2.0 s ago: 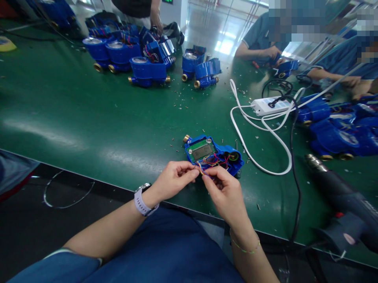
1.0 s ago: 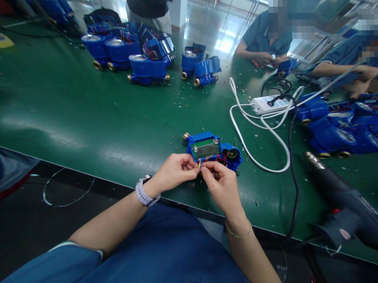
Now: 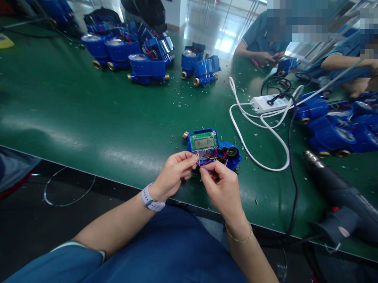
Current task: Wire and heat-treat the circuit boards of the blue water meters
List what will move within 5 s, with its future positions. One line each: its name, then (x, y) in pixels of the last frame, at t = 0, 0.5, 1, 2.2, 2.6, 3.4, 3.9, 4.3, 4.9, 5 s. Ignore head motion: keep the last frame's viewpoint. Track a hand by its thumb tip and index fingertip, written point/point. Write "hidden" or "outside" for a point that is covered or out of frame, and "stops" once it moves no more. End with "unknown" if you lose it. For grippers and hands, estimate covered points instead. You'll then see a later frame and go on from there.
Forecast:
left hand: (202, 158)/(195, 162) (205, 166)/(201, 165) (205, 166)/(201, 167) (201, 164)/(197, 167) (205, 169)/(200, 169) (202, 161)/(198, 165) (203, 166)/(201, 172) (204, 169)/(200, 172) (202, 169)/(195, 178) (202, 168)/(193, 178)
right hand: (202, 168)/(201, 175) (204, 169)/(201, 174) (204, 169)/(202, 173) (204, 169)/(203, 172) (203, 172)/(199, 177) (205, 171)/(202, 174) (204, 170)/(203, 173) (212, 173)/(210, 175) (206, 176)/(203, 180) (206, 177)/(204, 182)

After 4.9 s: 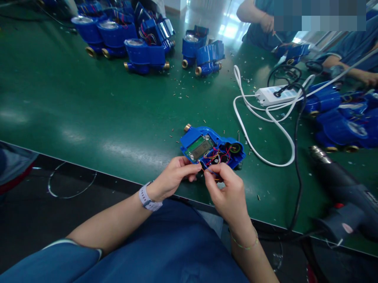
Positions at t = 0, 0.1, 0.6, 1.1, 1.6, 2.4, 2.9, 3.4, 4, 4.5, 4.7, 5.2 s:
left hand: (205, 165)/(197, 174) (204, 164)/(194, 174) (207, 166)/(199, 174) (208, 165)/(196, 176) (203, 163)/(199, 166) (205, 170)/(202, 169) (200, 162)/(199, 165) (202, 164)/(199, 166) (205, 158)/(199, 169) (206, 157)/(204, 164) (209, 160)/(206, 165) (210, 165)/(204, 173)
right hand: (208, 172)/(205, 176) (209, 173)/(206, 178) (206, 170)/(204, 175) (204, 170)/(204, 175) (204, 169)/(203, 172) (203, 169)/(203, 173) (205, 167)/(203, 172) (203, 166)/(199, 168) (202, 167)/(200, 170) (203, 167)/(202, 170) (203, 168)/(203, 172) (214, 167)/(211, 170)

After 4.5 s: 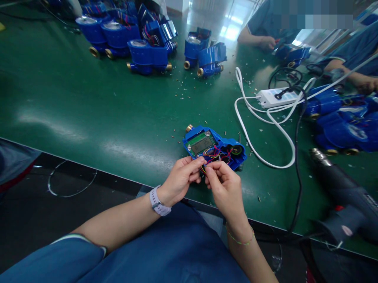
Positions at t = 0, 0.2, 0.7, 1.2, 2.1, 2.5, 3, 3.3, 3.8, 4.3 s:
left hand: (208, 157)/(206, 165) (211, 161)/(208, 165) (212, 166)/(206, 174) (204, 167)/(191, 152) (204, 162)/(190, 129) (205, 161)/(192, 129) (207, 160)/(193, 129) (207, 161)/(193, 129) (206, 158)/(193, 128) (206, 157)/(194, 128)
right hand: (205, 167)/(204, 170) (205, 168)/(205, 173) (216, 168)/(213, 170) (215, 165)/(212, 167) (212, 165)/(209, 166) (211, 163)/(207, 164) (216, 165)/(211, 165) (211, 162)/(207, 163) (215, 169)/(212, 167) (217, 171)/(211, 171)

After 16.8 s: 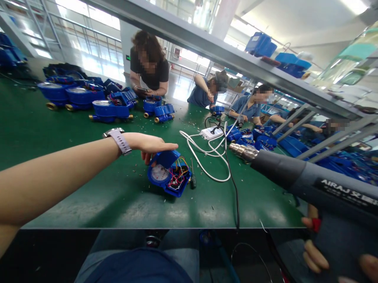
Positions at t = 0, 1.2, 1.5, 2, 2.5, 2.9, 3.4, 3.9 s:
dark grey heat gun: (325, 193) (257, 181) stops
left hand: (179, 147)/(164, 158) (179, 145)/(172, 152) (178, 147)/(172, 154) (176, 149)/(171, 152) (173, 146)/(164, 161) (168, 144)/(168, 153) (170, 172)/(168, 158) (166, 171)/(164, 159)
right hand: (339, 223)/(302, 212) (259, 188)/(262, 191) (207, 182)/(201, 172) (182, 168)/(179, 167) (182, 166)/(179, 165) (181, 167)/(180, 171) stops

